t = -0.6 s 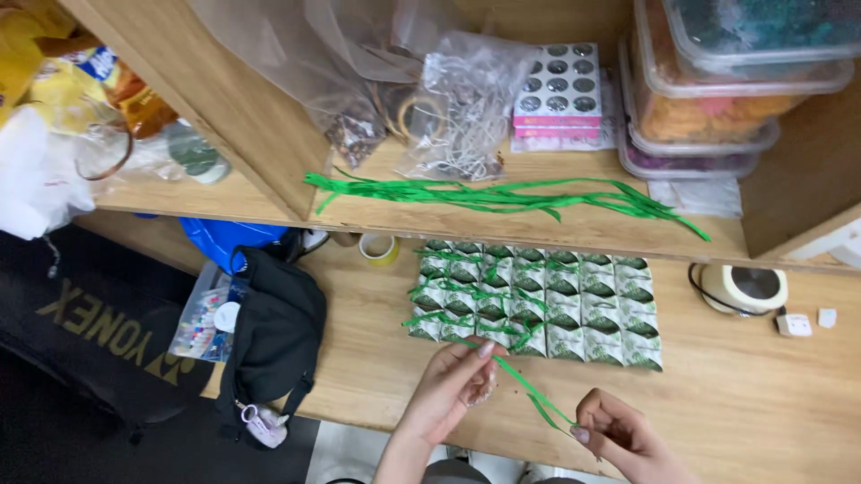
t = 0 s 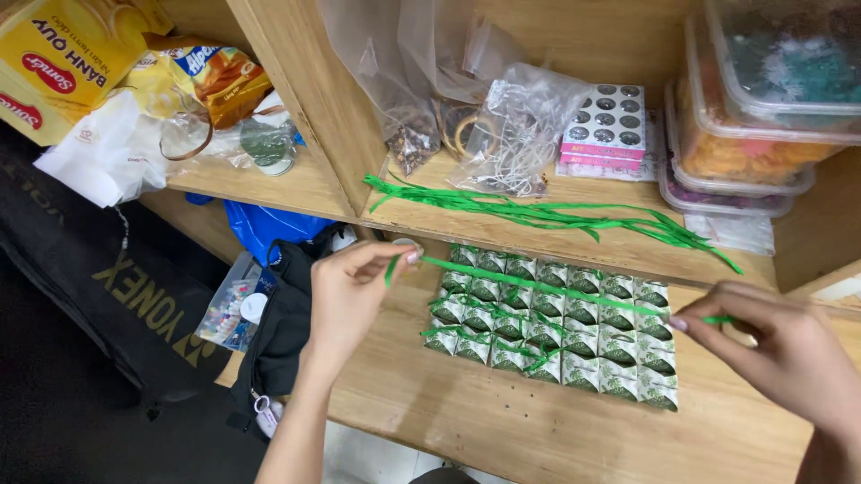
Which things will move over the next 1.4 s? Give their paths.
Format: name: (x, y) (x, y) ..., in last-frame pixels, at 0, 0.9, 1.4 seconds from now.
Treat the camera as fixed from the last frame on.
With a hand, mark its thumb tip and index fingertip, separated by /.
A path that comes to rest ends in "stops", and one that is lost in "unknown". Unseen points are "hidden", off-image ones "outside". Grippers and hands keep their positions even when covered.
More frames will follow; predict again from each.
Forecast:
single green ribbon: (541, 286) (537, 216) hidden
left hand: (411, 261)/(416, 245) (400, 203)/(404, 195) (396, 211)/(424, 175)
right hand: (679, 320)/(679, 313) (668, 235)/(672, 221) (713, 246)/(723, 215)

